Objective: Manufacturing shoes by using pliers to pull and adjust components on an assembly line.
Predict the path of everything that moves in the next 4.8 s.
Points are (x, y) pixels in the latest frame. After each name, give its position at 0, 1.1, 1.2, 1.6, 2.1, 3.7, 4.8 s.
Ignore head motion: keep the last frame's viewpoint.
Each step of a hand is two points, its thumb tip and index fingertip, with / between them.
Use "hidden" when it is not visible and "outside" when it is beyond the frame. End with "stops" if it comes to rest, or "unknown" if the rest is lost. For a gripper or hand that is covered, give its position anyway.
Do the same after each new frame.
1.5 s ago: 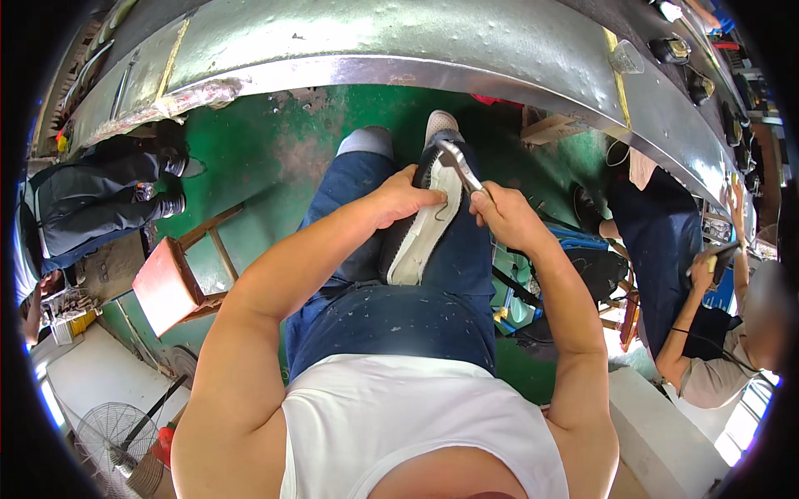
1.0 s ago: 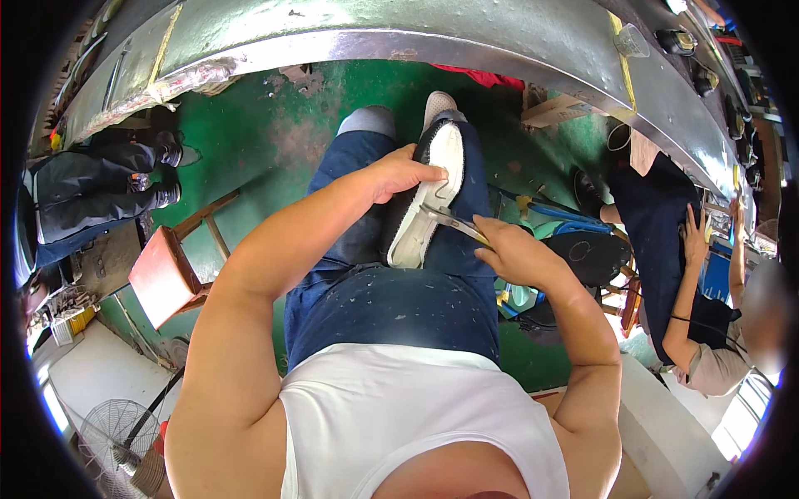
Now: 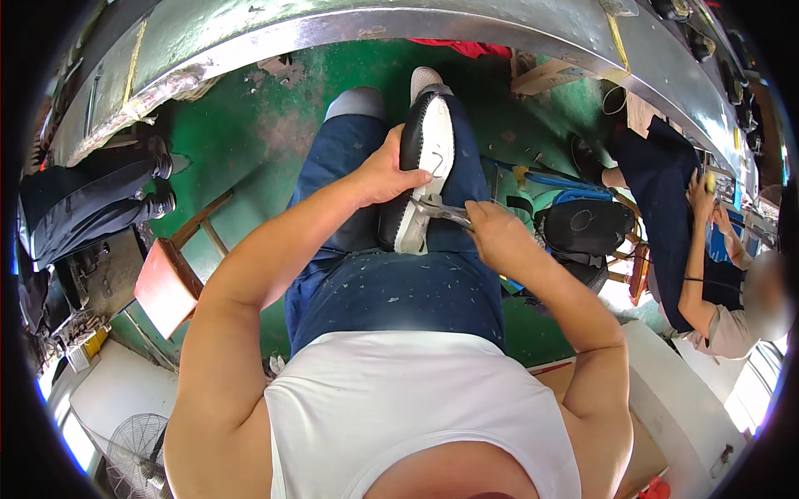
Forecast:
metal lasting pliers: (444, 212) (444, 195) (466, 190) (473, 199) (462, 239) stops
black shoe on a last: (419, 175) (419, 179) (418, 171) (413, 119) (392, 61) outside outside
left hand: (431, 181)/(415, 130) (414, 219)/(386, 152) (422, 187)/(388, 138) (363, 61)/(419, 58) (329, 39)/(419, 35) (193, 39)/(255, 77) (391, 482)/(419, 467)
right hand: (471, 231)/(472, 214) (451, 210)/(461, 215) (464, 206)/(461, 216) (476, 204)/(466, 215) (464, 205)/(472, 178) outside (513, 0)/outside

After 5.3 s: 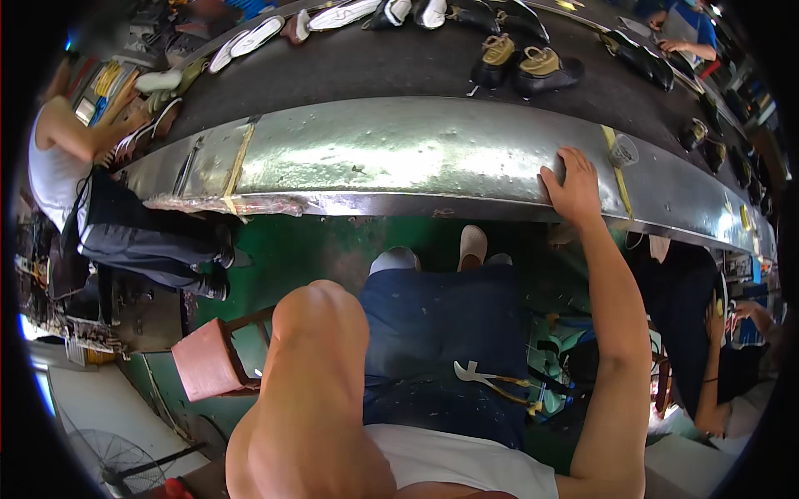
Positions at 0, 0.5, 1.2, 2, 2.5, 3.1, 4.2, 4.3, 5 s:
metal lasting pliers: (489, 379) (489, 379) (489, 379) (489, 379) (489, 379) (467, 370) (420, 275) (430, 283) (420, 301)
brown shoe on a last: (343, 14) (343, 14) (355, 18) (340, 28) (316, 111) (317, 141) (354, 338) (342, 334) (345, 321)
brown shoe on a last: (296, 26) (296, 26) (311, 26) (309, 31) (276, 102) (264, 163) stops
left hand: (328, 478)/(367, 478) (389, 78)/(386, 75) (335, 27)/(310, 27) (326, 44)/(304, 52) (278, 147)/(256, 162) (344, 111)/(335, 89) (390, 297)/(389, 258) (385, 292)/(384, 256) (383, 283)/(385, 254)
right hand: (548, 173)/(564, 153) (557, 186)/(569, 160) (553, 203)/(571, 170) (543, 202)/(559, 167) (537, 196)/(545, 165) (482, 391)/(498, 368) (409, 321)/(425, 296) (425, 327)/(436, 307) (430, 329)/(433, 325)

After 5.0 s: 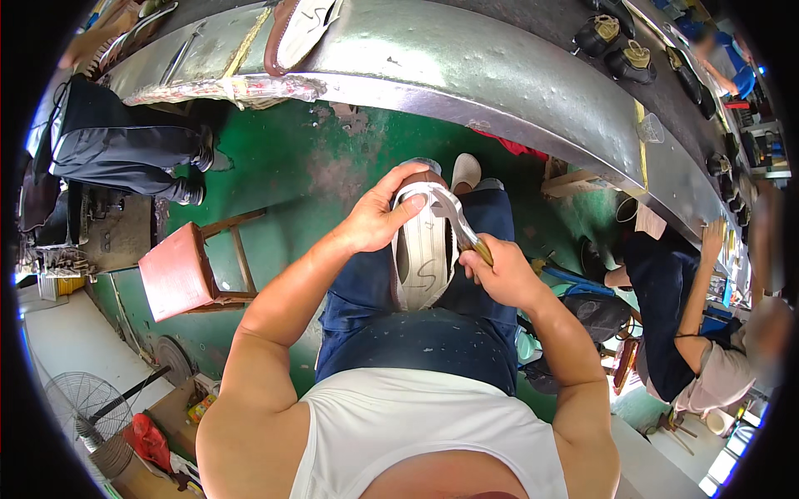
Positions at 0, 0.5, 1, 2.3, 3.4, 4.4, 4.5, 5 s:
metal lasting pliers: (461, 227) (460, 229) (489, 179) (490, 256) (481, 285) (483, 253) (482, 252) (513, 220)
brown shoe on a last: (422, 243) (425, 242) (452, 254) (451, 249) (473, 247) (470, 242) stops
left hand: (423, 200)/(427, 167) (424, 200)/(426, 168) (445, 264)/(461, 216) (431, 259)/(450, 233) (454, 290)/(441, 231) (446, 243)/(445, 220) (448, 245)/(449, 219) (457, 249)/(469, 221)
right hand: (463, 259)/(462, 256) (478, 265)/(485, 256) (476, 215)/(468, 205) (460, 279)/(472, 254) (494, 305)/(497, 289) (495, 277)/(500, 265) (483, 277)/(491, 270) (507, 250)/(511, 254)

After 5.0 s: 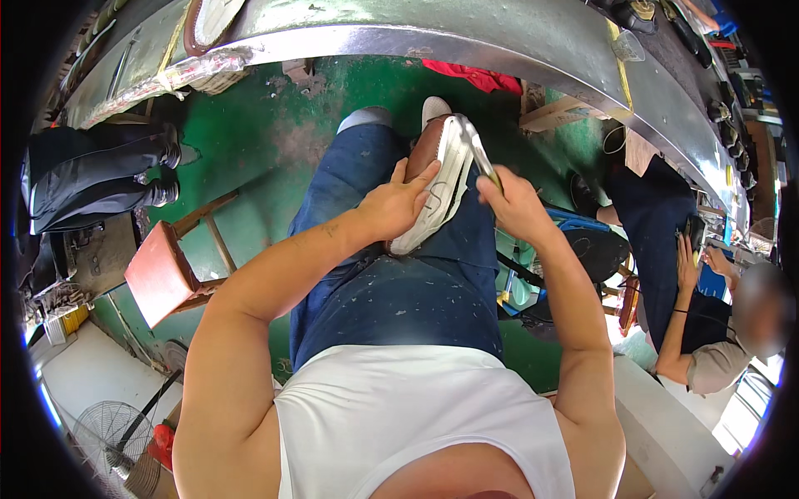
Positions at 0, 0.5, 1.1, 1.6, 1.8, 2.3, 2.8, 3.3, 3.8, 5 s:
metal lasting pliers: (479, 155) (457, 165) (454, 209) (390, 193) (394, 182) (501, 200) (469, 200) (449, 198) (468, 196) (438, 224)
brown shoe on a last: (434, 185) (436, 184) (434, 186) (408, 178) (397, 175) (421, 149) (435, 191) (425, 187) (428, 190) (433, 196)
left hand: (424, 195)/(434, 164) (425, 208)/(415, 171) (412, 229)/(399, 175) unknown
right hand: (479, 189)/(485, 194) (460, 183)/(474, 185) (456, 239)/(465, 235) (401, 210)/(409, 206) (402, 210)/(409, 206) (488, 236)/(483, 225) (479, 234)/(485, 203) (444, 222)/(447, 219) (475, 214)/(461, 222) (471, 249)/(474, 236)

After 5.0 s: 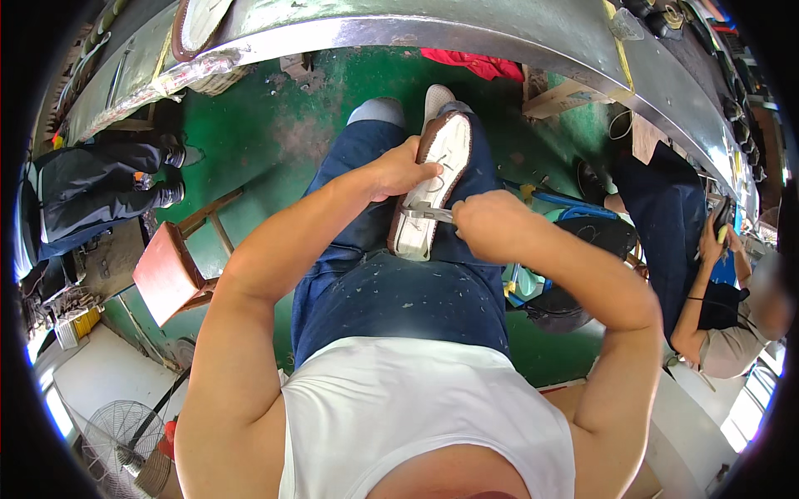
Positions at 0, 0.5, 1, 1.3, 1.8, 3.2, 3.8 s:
metal lasting pliers: (434, 213) (454, 228) (441, 220) (437, 238) (467, 210) (480, 194) (479, 192)
brown shoe on a last: (431, 185) (434, 181) (430, 180) (425, 183) (435, 179) outside outside
brown shoe on a last: (201, 25) (201, 25) (201, 25) (201, 25) (201, 25) (201, 25) (337, 128)
left hand: (440, 169)/(432, 150) (439, 191)/(428, 140) (431, 185)/(421, 142) (427, 189)/(415, 143) (423, 235)/(402, 169) outside (290, 58)/(320, 22)
right hand: (469, 239)/(472, 225) (468, 247)/(469, 226) (466, 238)/(470, 232) (472, 253)/(470, 245) (470, 245)/(479, 240) (488, 199)/(470, 218) (464, 209)/(466, 206)

